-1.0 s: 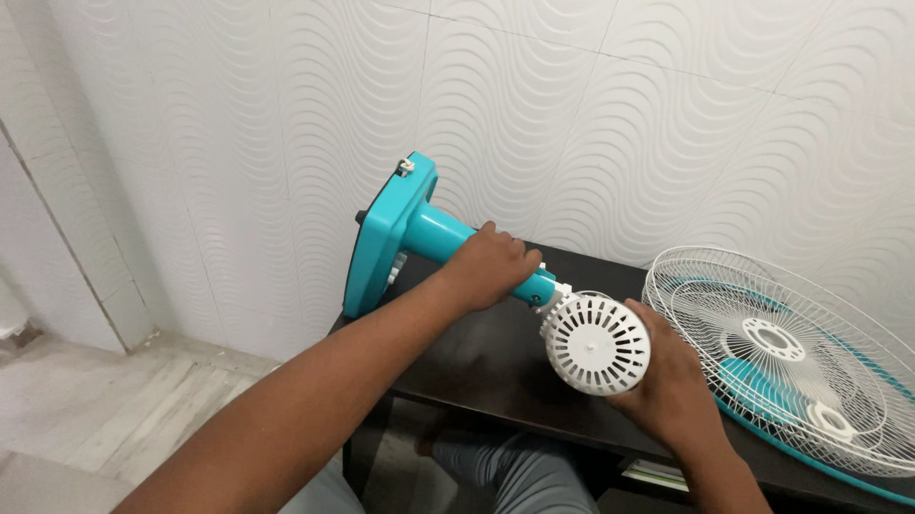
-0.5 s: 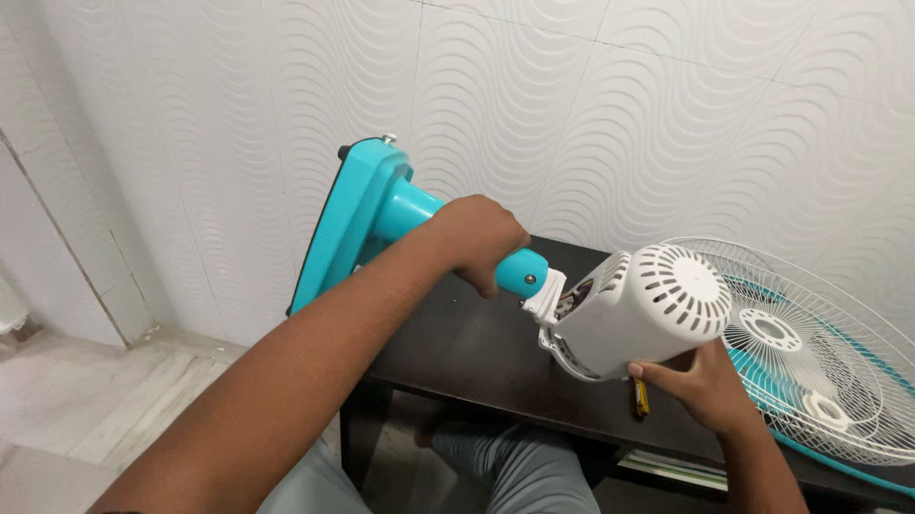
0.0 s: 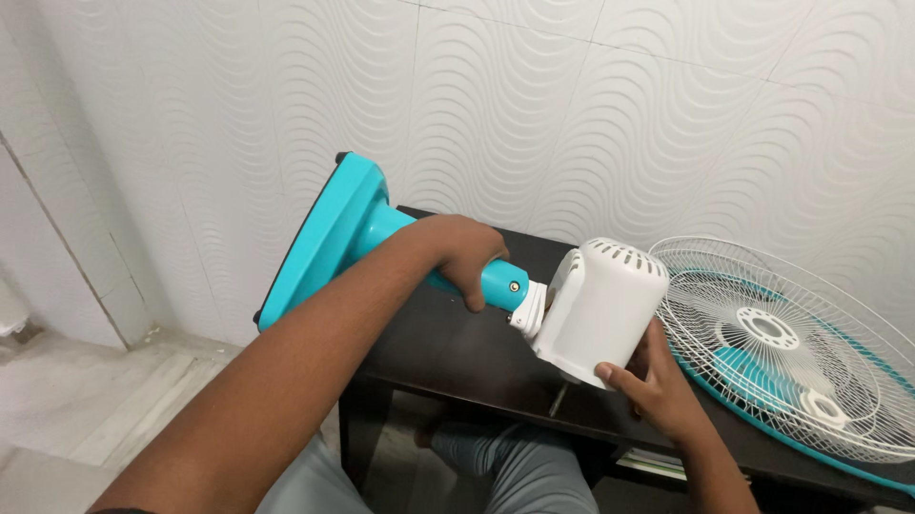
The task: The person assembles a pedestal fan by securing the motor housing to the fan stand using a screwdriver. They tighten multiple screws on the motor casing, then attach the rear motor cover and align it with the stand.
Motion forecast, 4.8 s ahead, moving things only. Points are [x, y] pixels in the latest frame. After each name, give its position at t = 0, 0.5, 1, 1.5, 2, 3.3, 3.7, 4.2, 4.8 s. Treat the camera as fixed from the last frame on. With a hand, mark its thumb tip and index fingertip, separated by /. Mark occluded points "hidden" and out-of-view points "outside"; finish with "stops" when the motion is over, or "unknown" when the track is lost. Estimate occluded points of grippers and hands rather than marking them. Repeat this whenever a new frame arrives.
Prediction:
teal fan stand with white motor housing: [450, 260] [448, 270] [441, 267] [442, 264] [436, 269] [420, 270] [417, 277] [413, 292] [417, 288]
left hand: [466, 308]/[488, 276] [460, 312]/[487, 281] [471, 311]/[499, 278] [497, 333]/[532, 283] [522, 319]/[533, 297] [497, 340]/[527, 309] [502, 340]/[524, 310] [513, 356]/[516, 338] [575, 360]/[591, 238]
right hand: [599, 369]/[632, 303] [575, 391]/[642, 314] [590, 359]/[625, 323] [590, 344]/[614, 326] [591, 345]/[603, 337] [538, 372]/[597, 312] [534, 368]/[608, 312] [543, 365]/[622, 312] [546, 350]/[642, 297]

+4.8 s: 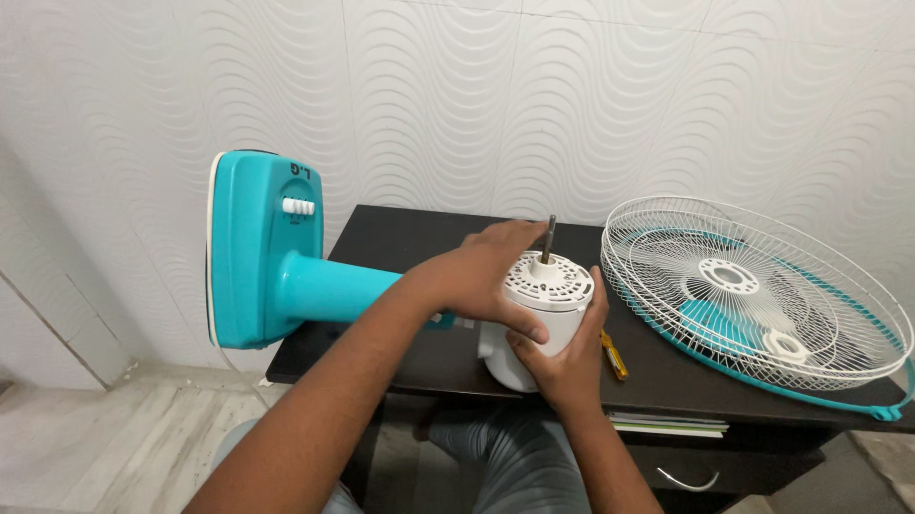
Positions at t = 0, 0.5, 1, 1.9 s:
left hand: [538, 343]/[540, 218] [565, 330]/[530, 251] [570, 328]/[534, 238] [557, 236]/[533, 260]
right hand: [510, 337]/[596, 271] [510, 335]/[589, 268] [572, 329]/[569, 270] [516, 321]/[582, 267]

